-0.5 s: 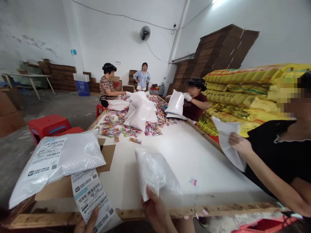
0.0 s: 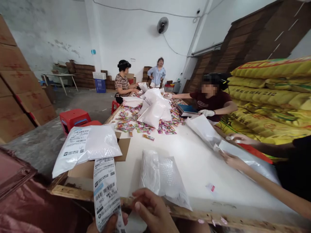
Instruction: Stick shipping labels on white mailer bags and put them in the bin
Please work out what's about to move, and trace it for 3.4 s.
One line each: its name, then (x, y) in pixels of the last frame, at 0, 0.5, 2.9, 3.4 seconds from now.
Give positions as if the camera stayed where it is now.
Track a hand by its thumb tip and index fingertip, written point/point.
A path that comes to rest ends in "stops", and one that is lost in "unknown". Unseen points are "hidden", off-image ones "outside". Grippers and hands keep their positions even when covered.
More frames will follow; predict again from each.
strip of shipping labels: hidden (109, 191) (108, 179) (100, 173)
right hand: (133, 204)/(132, 195) (111, 194)/(110, 182) (118, 202)/(114, 198) (180, 153)/(180, 155)

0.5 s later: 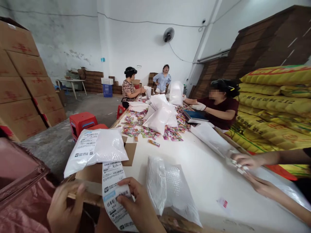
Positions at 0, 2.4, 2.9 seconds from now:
strip of shipping labels: (117, 194) (115, 183) (106, 176)
right hand: (118, 197)/(118, 186) (123, 208)/(120, 203) (188, 160)/(189, 163)

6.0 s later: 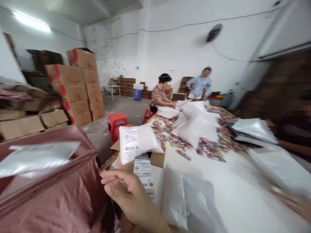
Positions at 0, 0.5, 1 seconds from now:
strip of shipping labels: hidden (150, 191) (143, 182)
right hand: (104, 183)/(102, 173) (167, 210)/(165, 192) (185, 218)/(184, 225)

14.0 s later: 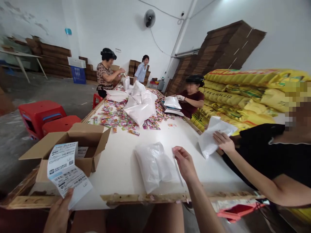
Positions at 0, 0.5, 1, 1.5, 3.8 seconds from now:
single shipping label: (178, 170) (155, 162) (156, 165) (155, 162) hidden
right hand: (175, 149)/(174, 151) (157, 155)/(156, 148) (148, 163)/(150, 151) (155, 163)/(159, 153) (93, 186)/(90, 181)

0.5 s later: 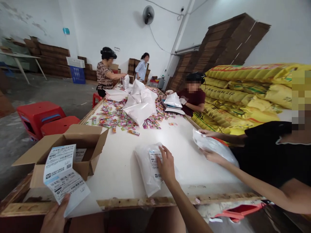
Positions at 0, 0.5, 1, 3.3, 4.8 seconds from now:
right hand: (158, 157)/(157, 149) (149, 165)/(151, 152) (156, 164)/(160, 154) (89, 194)/(85, 188) (170, 148)/(170, 150)

